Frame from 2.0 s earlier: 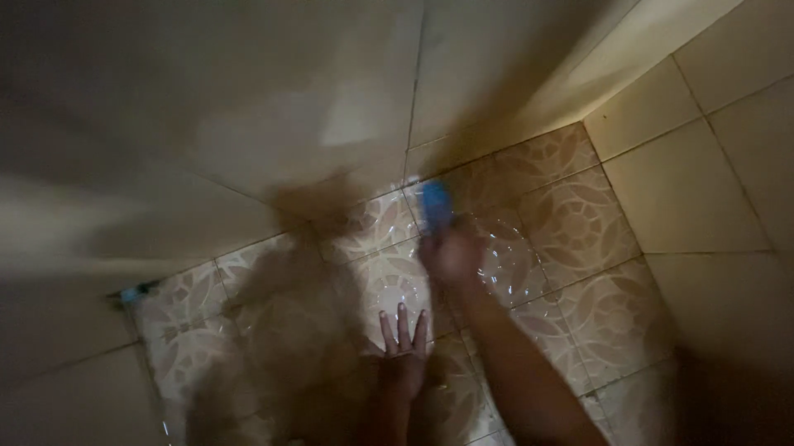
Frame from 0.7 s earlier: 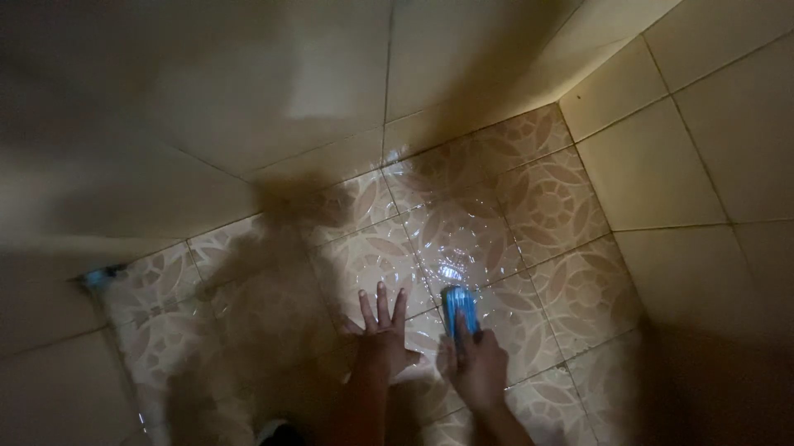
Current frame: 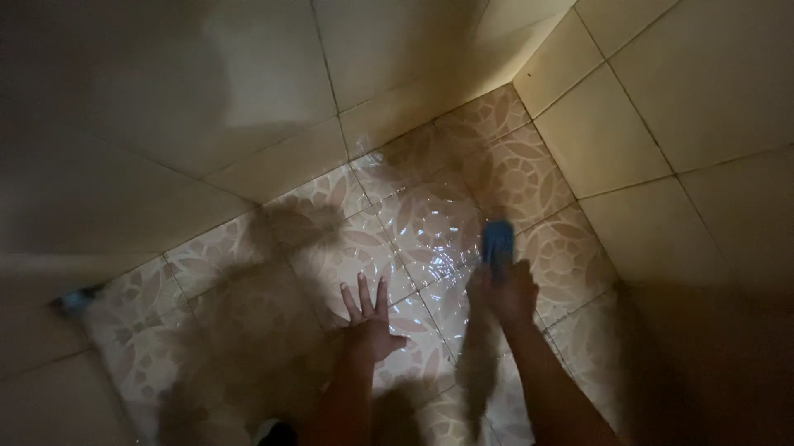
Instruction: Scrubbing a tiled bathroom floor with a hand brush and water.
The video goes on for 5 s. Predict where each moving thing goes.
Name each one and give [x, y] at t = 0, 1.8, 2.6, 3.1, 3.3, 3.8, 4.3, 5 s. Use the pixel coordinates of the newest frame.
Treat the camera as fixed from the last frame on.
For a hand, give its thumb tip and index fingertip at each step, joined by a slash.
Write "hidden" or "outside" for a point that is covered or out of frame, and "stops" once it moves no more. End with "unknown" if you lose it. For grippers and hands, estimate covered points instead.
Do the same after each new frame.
blue scrub brush: [498, 248] [385, 289] [406, 300] [417, 326] [421, 323] [430, 323] [440, 332] [433, 273]
left hand: [408, 346]/[383, 280] [373, 298]/[363, 289] [400, 308]/[390, 311] [410, 348]/[403, 327] [416, 342]/[414, 316] [413, 333]/[415, 306] [365, 356]/[371, 309] [359, 348]/[364, 295]
right hand: [479, 277]/[497, 280] [449, 333]/[533, 306] [445, 340]/[525, 315] [449, 341]/[522, 316] [461, 330]/[521, 306] [446, 349]/[448, 328] [440, 359]/[454, 319] [436, 311]/[440, 275]

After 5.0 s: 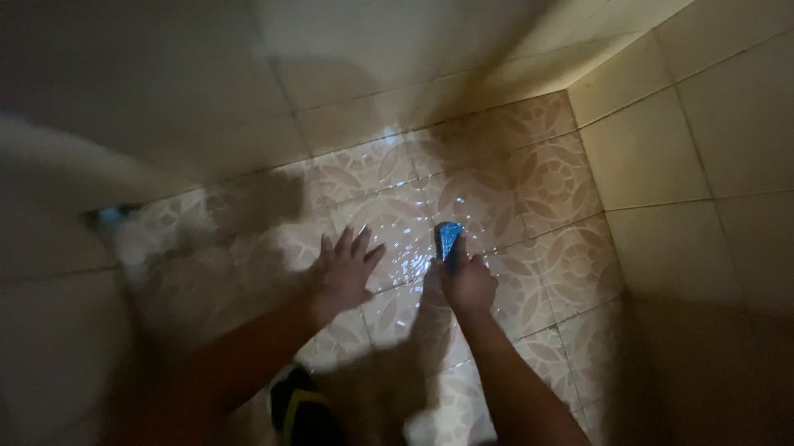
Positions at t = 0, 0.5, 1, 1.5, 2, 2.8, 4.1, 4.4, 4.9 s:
blue scrub brush: [449, 247] [441, 239] [422, 229] [469, 245] [475, 265] [472, 306] [468, 288] [456, 275] [429, 262]
left hand: [370, 299]/[383, 251] [363, 294]/[377, 238] [354, 300]/[372, 237] [354, 300]/[383, 243] stops
right hand: [445, 283]/[455, 250] [452, 271]/[447, 246] [433, 262]/[431, 225] [457, 268]/[478, 238] [462, 286]/[484, 266] [464, 327]/[485, 298] [459, 302]/[478, 282] [454, 298]/[467, 276] [448, 288]/[446, 270]

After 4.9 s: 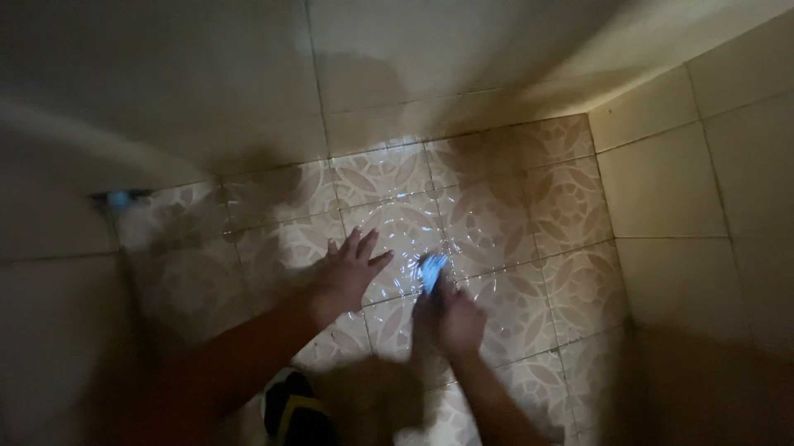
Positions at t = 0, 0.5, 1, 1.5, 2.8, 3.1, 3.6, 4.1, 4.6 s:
blue scrub brush: [432, 278] [402, 277] [391, 284] [390, 303] [392, 329] [418, 263] [459, 261] [438, 266] [441, 271]
left hand: [353, 310]/[390, 254] [362, 309]/[392, 250] [370, 292]/[397, 267] [375, 307]/[377, 291] [391, 314]/[373, 316] [398, 289]/[415, 258] [401, 297]/[404, 241] [386, 339]/[386, 273] [381, 341]/[382, 262]
right hand: [449, 306]/[448, 286] [415, 303]/[414, 276] [394, 310]/[395, 286] [466, 343]/[483, 324] [447, 342]/[496, 313] [442, 347]/[493, 315] [455, 288]/[464, 278] [427, 289]/[448, 259] [434, 299]/[453, 265]

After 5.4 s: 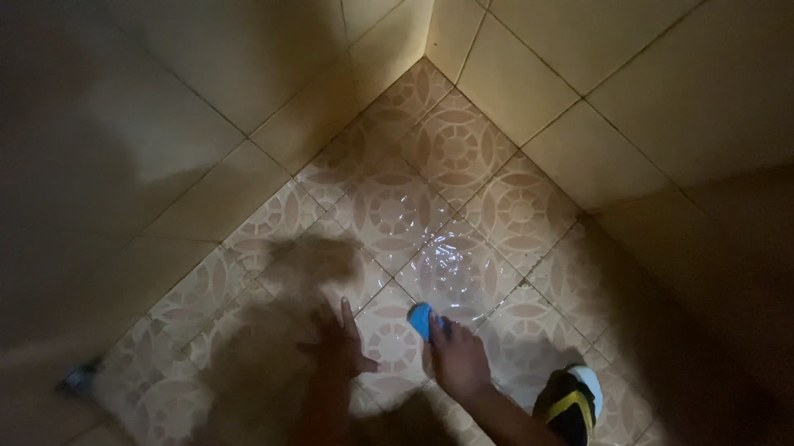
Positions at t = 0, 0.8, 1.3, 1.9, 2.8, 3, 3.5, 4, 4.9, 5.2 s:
blue scrub brush: [426, 325] [492, 244] [501, 252] [453, 270] [418, 261] [423, 250] [403, 245] [374, 271] [458, 255] [447, 298]
left hand: [383, 367]/[342, 300] [382, 368]/[344, 302] [384, 369]/[341, 303] [384, 369]/[343, 302] [358, 344]/[342, 305] [385, 363]/[345, 300] [391, 369]/[350, 300] [389, 371]/[346, 302] [386, 367]/[346, 301] [384, 363]/[341, 298]
right hand: [434, 348]/[433, 315] [486, 269]/[503, 247] [493, 266]/[525, 268] [448, 280]/[460, 283] [413, 275]/[421, 262] [418, 255]/[431, 269] [405, 271]/[404, 237] [376, 296]/[377, 267] [448, 277]/[457, 261] [445, 313]/[445, 284]

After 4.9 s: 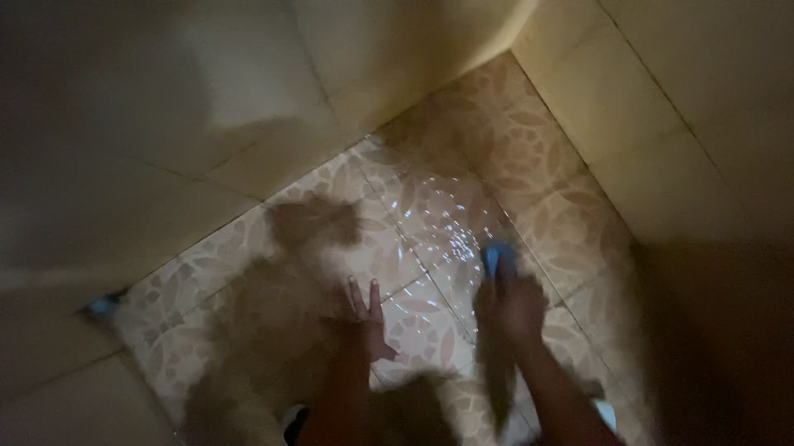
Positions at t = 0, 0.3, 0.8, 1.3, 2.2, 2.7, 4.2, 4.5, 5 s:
blue scrub brush: [500, 268] [475, 307] [506, 318] [513, 320] [494, 232] [453, 220] [424, 256] [432, 219] [460, 235]
left hand: [396, 360]/[371, 286] [396, 356]/[367, 282] [390, 360]/[360, 285] [388, 361]/[362, 286] [392, 360]/[366, 286] [358, 315]/[367, 287] [361, 309]/[367, 285] [369, 332]/[367, 286] [392, 360]/[364, 284]
right hand: [485, 287]/[496, 273] [473, 322]/[480, 293] [508, 329]/[514, 302] [506, 336]/[528, 319] [487, 250]/[503, 233] [448, 234]/[459, 231] [418, 273]/[420, 237] [423, 241]/[430, 211] [451, 258]/[461, 229]

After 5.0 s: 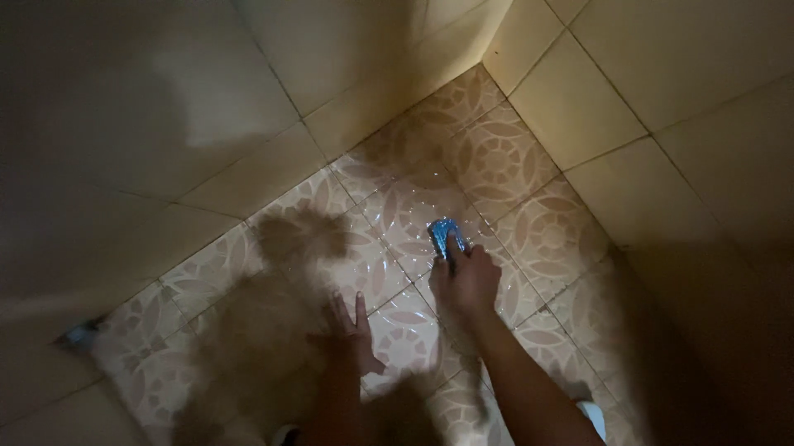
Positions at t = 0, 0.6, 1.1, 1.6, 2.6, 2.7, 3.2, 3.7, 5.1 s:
blue scrub brush: [449, 243] [483, 260] [500, 263] [517, 276] [437, 286] [435, 331] [407, 337] [403, 309] [438, 303]
left hand: [387, 372]/[356, 297] [389, 369]/[357, 295] [388, 368]/[354, 293] [389, 371]/[357, 294] [392, 372]/[364, 295] [394, 372]/[365, 296] [394, 367]/[360, 293] [395, 363]/[358, 291] [420, 321]/[432, 298]
right hand: [440, 267]/[449, 238] [474, 276]/[481, 280] [492, 284]/[512, 263] [506, 293]/[526, 271] [434, 316]/[432, 285] [434, 347]/[429, 319] [410, 356]/[407, 327] [449, 321]/[496, 290] [469, 319]/[501, 295]

